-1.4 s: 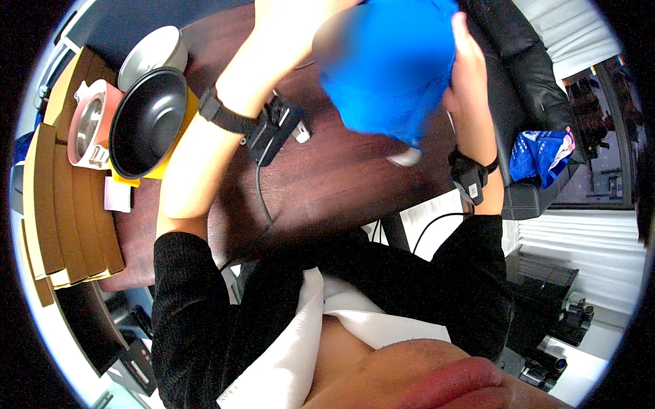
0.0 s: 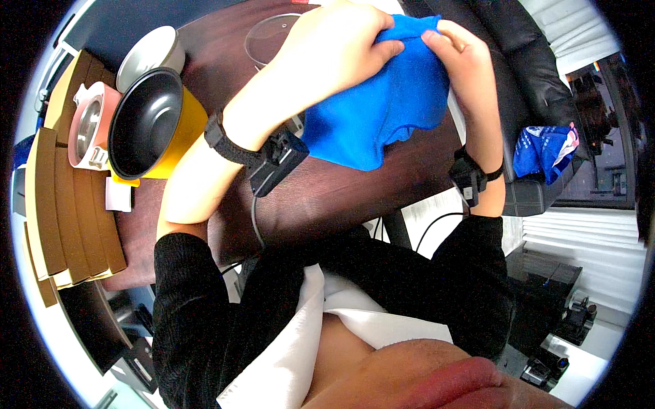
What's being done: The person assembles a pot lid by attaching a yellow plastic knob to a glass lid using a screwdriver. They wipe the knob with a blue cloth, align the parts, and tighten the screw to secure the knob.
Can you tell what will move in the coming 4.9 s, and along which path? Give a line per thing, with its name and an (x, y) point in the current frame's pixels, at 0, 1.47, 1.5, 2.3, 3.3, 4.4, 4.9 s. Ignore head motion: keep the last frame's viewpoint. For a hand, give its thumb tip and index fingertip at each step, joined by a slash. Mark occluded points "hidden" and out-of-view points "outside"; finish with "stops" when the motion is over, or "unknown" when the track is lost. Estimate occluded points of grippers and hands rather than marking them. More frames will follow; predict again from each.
blue cloth: (381, 94) (334, 95) (335, 94) (334, 94) (324, 101) (330, 106) (331, 107)
yellow plastic knob: hidden (289, 51) (290, 52) (271, 31) (289, 46) (298, 44) (303, 50)
left hand: (401, 47)/(388, 36) (258, 28)/(288, 32) (260, 31)/(286, 31) (252, 23)/(276, 19) (280, 30)/(297, 35) (285, 25)/(303, 33) (290, 31)/(306, 38)
right hand: (422, 37)/(425, 31) (310, 49)/(312, 23) (312, 46)/(313, 20) (315, 50)/(312, 31) (309, 48)/(308, 33) (315, 44)/(316, 26) (316, 50)/(325, 37)

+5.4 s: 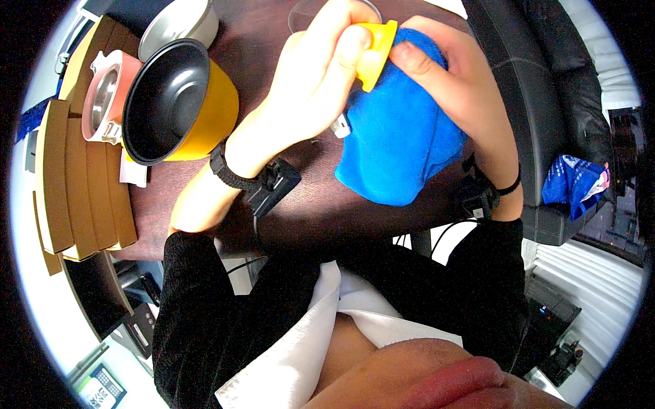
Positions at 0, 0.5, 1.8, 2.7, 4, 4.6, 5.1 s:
blue cloth: (397, 128) (396, 127) (388, 136) (393, 131) (385, 134) (394, 115) (397, 122)
yellow plastic knob: (374, 53) (377, 49) (383, 54) (388, 52) (373, 58) outside (374, 11)
left hand: (357, 29)/(366, 28) (371, 29)/(379, 22) (375, 30)/(375, 28) (372, 43)/(374, 17) (386, 67)/(372, 44) outside (349, 3)/outside
right hand: (387, 57)/(390, 55) (391, 50)/(402, 55) (401, 53)/(402, 41) (402, 71)/(416, 37) (388, 52)/(379, 39) (420, 42)/(405, 24) (401, 74)/(407, 47)

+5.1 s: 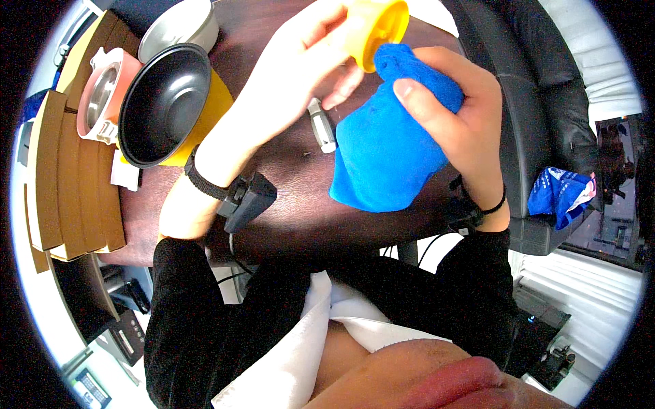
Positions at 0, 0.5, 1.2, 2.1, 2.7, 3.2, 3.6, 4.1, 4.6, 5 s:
blue cloth: (392, 136) (388, 142) (401, 140) (383, 156) (386, 152) (389, 133) (387, 147) (392, 143) (385, 150) (422, 122)
yellow plastic knob: (377, 31) (396, 49) (383, 57) (360, 60) (360, 64) (349, 60) (359, 63) (367, 63) (366, 71) (319, 20)
left hand: (356, 23)/(373, 14) (381, 52)/(384, 24) (369, 25)/(380, 40) (371, 70)/(349, 45) (362, 74)/(345, 41) (324, 53)/(327, 20) (352, 67)/(347, 32) (356, 63)/(354, 31) (369, 77)/(360, 51) outside
right hand: (398, 91)/(404, 66) (392, 78)/(407, 42) (396, 86)/(413, 57) (375, 98)/(390, 84) (382, 96)/(387, 72) (385, 76)/(403, 45) (386, 87)/(387, 69) (397, 91)/(396, 65) (384, 106)/(391, 90) (446, 64)/(468, 45)

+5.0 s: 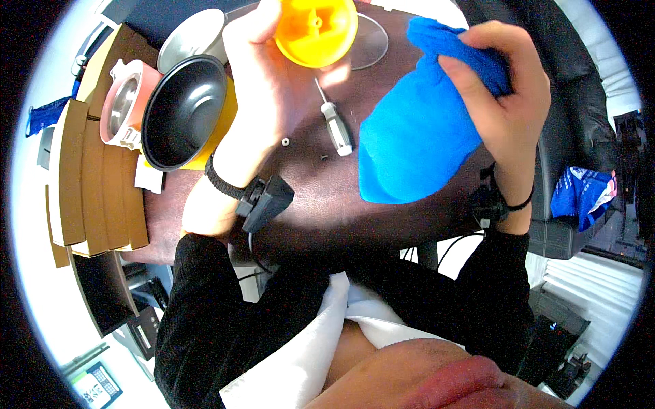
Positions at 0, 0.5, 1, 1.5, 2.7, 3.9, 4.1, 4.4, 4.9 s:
blue cloth: (425, 121) (419, 124) (392, 146) (393, 148) (408, 142) (443, 141) (454, 130) stops
yellow plastic knob: (315, 29) (346, 49) (351, 38) (388, 58) (341, 52) (265, 149) (269, 153) (270, 157) (275, 149)
small white washer: (286, 141) hidden hidden hidden hidden hidden hidden hidden (298, 128)
left hand: (241, 2)/outside (280, 17)/(351, 20) (311, 16)/(321, 5) (370, 48)/(377, 54) (285, 11)/(335, 44) (251, 130)/(272, 137) (258, 134)/(281, 144) (257, 135)/(279, 144) (258, 129)/(286, 137)
right hand: (444, 60)/(463, 38) (431, 74)/(447, 42) (382, 104)/(381, 82) (373, 103)/(400, 70) (389, 90)/(415, 84) (400, 107)/(416, 99) (352, 126)/(364, 116) (297, 139)/(299, 129) (289, 129)/(293, 129)

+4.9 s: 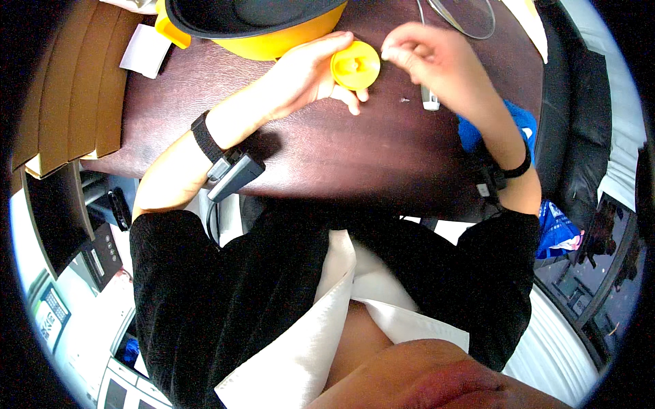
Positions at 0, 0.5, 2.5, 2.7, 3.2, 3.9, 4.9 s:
yellow plastic knob: (355, 65) (355, 65) (357, 70) (380, 63) outside (528, 2) (512, 32)
round glass pot lid: (460, 13) (460, 13) (460, 13) (460, 13) outside (488, 19) (474, 35)
left hand: (347, 33)/(374, 59) (350, 33)/(381, 53) (346, 73)/(365, 55) (362, 70)/(385, 49) outside (524, 2)/(530, 5) (516, 49)/(510, 31)
right hand: (390, 53)/(389, 55) (366, 65)/(378, 69) (408, 33)/(409, 33) outside outside (509, 10)/(499, 2) (517, 10)/(502, 7)

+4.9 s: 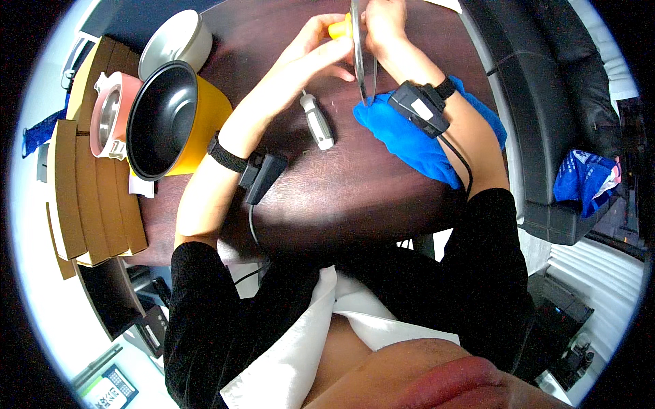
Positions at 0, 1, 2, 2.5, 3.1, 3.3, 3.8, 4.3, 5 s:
yellow plastic knob: (343, 29) (358, 43) (332, 56) (310, 34) (290, 27) (294, 30) (298, 28) (300, 31) (301, 34)
round glass pot lid: (363, 46) (391, 55) (421, 72) (385, 54) (327, 46) stops
left hand: (344, 44)/(353, 25) (358, 48)/(356, 36) (308, 37)/(343, 36) (279, 34)/(309, 25) (277, 29)/(294, 31) (284, 29)/(300, 34) (281, 27)/(292, 29) (286, 29)/(296, 32) (287, 30)/(296, 33)
right hand: outside/(367, 0) outside/(358, 2) outside outside (335, 8)/(337, 6) (325, 38)/(328, 34) (328, 38)/(331, 35) (328, 40)/(332, 37) (328, 34)/(337, 32)

